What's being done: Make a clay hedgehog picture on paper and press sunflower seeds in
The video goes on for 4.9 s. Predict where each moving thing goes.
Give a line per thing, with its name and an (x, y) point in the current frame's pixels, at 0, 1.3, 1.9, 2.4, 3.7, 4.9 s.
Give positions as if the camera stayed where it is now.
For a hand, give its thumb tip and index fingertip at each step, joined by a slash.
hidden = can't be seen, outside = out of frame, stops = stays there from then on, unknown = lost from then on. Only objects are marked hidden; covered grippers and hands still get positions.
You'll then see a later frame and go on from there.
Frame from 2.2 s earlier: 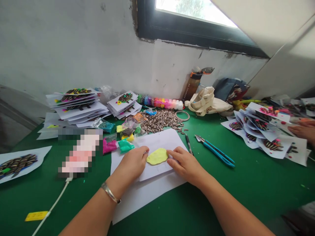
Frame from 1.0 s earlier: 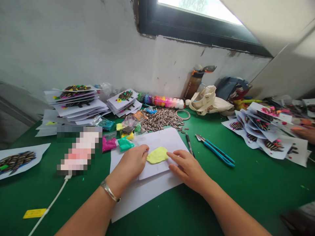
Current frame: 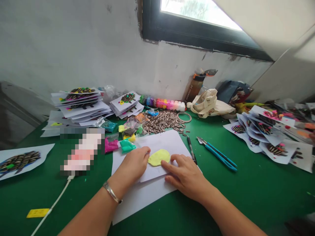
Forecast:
right hand: (168, 177)/(162, 163) (174, 167)/(169, 159) (173, 167)/(168, 162) (172, 165)/(168, 154) (157, 165)/(156, 152) (157, 166)/(155, 153)

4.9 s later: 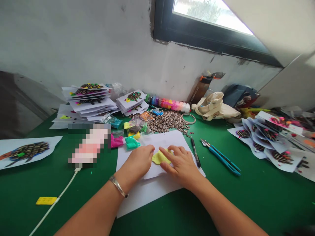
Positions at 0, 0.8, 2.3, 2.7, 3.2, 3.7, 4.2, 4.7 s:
right hand: (161, 164)/(159, 151) (159, 166)/(158, 154) (167, 157)/(165, 146) (168, 159)/(165, 148) (166, 159)/(164, 148) (163, 160)/(162, 147) (159, 166)/(158, 151) (154, 170)/(154, 155)

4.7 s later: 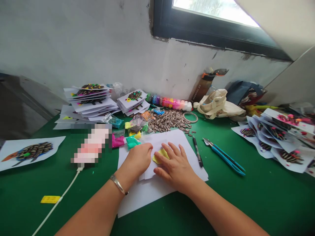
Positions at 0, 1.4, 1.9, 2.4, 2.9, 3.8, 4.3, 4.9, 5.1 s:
right hand: (155, 170)/(155, 155) (155, 174)/(152, 158) (156, 168)/(156, 155) (161, 169)/(159, 153) (166, 182)/(162, 167) (169, 174)/(165, 167) (173, 170)/(168, 164) (172, 173)/(166, 169) (174, 169)/(168, 162)

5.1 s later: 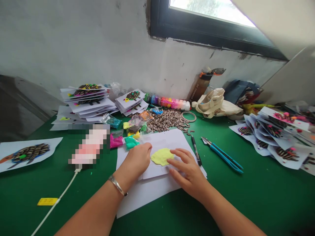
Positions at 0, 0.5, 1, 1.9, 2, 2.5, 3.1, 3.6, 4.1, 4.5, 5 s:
right hand: (172, 169)/(167, 162) (176, 168)/(169, 165) (177, 166)/(170, 162) (163, 178)/(158, 168) (163, 179)/(158, 169) (166, 178)/(160, 168) (161, 181)/(156, 166) (161, 182)/(156, 164) (162, 183)/(158, 166) (163, 181)/(158, 168) (159, 179)/(155, 163)

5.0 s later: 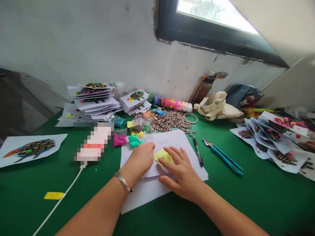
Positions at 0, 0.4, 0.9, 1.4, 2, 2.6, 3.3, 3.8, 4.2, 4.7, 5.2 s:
left hand: (153, 147)/(155, 150) (153, 147)/(154, 152) (153, 147)/(154, 152) (151, 147)/(154, 150) (151, 146)/(153, 149) (151, 146)/(153, 148) (151, 146)/(153, 148) (151, 146)/(152, 148) (151, 146)/(153, 148) (150, 148)/(153, 148) (152, 155)/(156, 160)
right hand: (162, 178)/(158, 161) (160, 177)/(156, 163) (159, 176)/(155, 160) (157, 174)/(155, 156) (155, 173)/(153, 157) (158, 168)/(157, 152) (181, 145)/(175, 142) (180, 146)/(171, 147) (178, 149)/(172, 152) stops

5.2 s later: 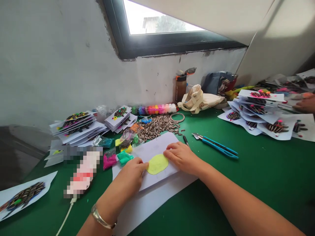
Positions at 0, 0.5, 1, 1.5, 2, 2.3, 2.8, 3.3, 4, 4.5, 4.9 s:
left hand: (143, 168)/(150, 172) (143, 168)/(152, 159) (141, 168)/(151, 158) (142, 169)/(152, 161) (142, 167)/(151, 159) (142, 169)/(151, 159) (143, 167)/(151, 156) (143, 168)/(152, 158) (143, 168)/(151, 164) (144, 161)/(146, 161) (133, 159)/(131, 149)
right hand: (166, 153)/(164, 158) (166, 153)/(164, 159) (166, 153)/(164, 158) (166, 154)/(165, 158) (166, 154)/(165, 160) (166, 154)/(165, 160) (166, 154)/(165, 160) (166, 153)/(162, 156) (162, 159)/(158, 157) (163, 158)/(159, 158) (164, 157)/(161, 161)

